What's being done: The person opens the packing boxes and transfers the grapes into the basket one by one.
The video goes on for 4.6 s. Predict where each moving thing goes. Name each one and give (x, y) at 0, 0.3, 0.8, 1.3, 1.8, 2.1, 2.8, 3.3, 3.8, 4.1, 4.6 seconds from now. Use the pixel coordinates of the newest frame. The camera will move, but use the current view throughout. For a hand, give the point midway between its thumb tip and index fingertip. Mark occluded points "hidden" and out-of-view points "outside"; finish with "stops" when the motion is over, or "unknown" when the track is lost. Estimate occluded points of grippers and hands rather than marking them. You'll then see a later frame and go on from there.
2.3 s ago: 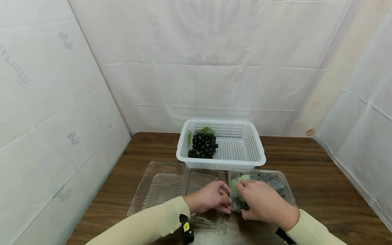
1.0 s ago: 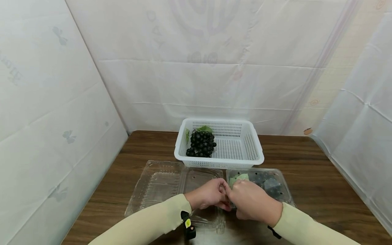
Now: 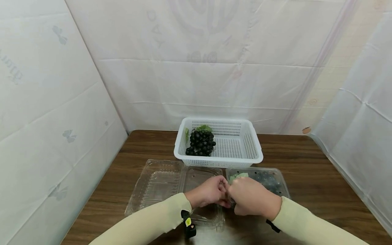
large bunch of dark grapes: (263, 186) (263, 186) (263, 186) (263, 186) (263, 186) (263, 186) (263, 186) (263, 186) (263, 186) (263, 186) (260, 196)
left hand: (224, 194) (223, 194) (223, 195) (225, 196) (224, 197) (225, 197) (224, 197) (224, 197) (224, 197) (225, 198) (227, 202)
right hand: (236, 202) (236, 202) (230, 196) (241, 195) (255, 196) (265, 198) (268, 200) (269, 199) (272, 197) (277, 186) (284, 170)

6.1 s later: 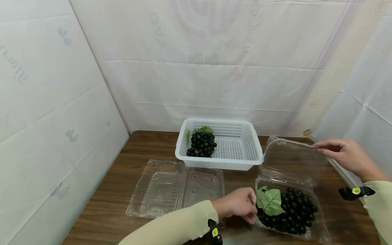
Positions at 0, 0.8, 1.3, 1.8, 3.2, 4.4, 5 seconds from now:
large bunch of dark grapes: (286, 212) (276, 206) (267, 204) (264, 205) (263, 205) (253, 201) (254, 201)
clear plastic clamshell box: (290, 203) (283, 198) (276, 199) (274, 201) (269, 201) (265, 202) (265, 201)
left hand: (251, 210) (238, 189) (232, 182) (229, 179) (234, 202) (228, 192) (228, 190)
right hand: (311, 149) (319, 163) (319, 177) (318, 191) (274, 192) (269, 193) (253, 187)

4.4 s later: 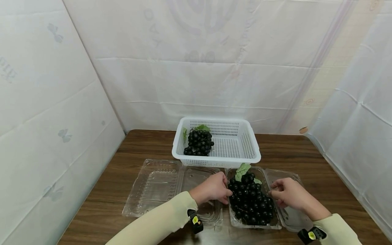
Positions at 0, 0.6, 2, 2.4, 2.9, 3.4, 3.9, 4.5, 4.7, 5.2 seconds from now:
right hand: (266, 191) (251, 185) (244, 186) (242, 187) (242, 187) (243, 188) (243, 186) (244, 185) (244, 185) (246, 178)

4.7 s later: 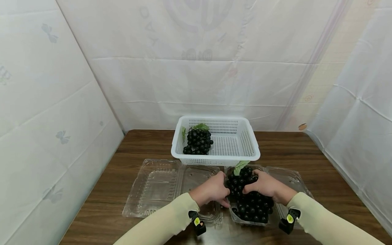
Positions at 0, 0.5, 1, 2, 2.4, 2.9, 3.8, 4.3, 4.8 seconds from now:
large bunch of dark grapes: (249, 195) (251, 192) (254, 190) (257, 184) (258, 179) (254, 168) (249, 147) (243, 138) (238, 134)
right hand: (244, 182) (246, 175) (248, 172) (251, 168) (252, 162) (248, 154) (247, 134) (240, 126) (238, 123)

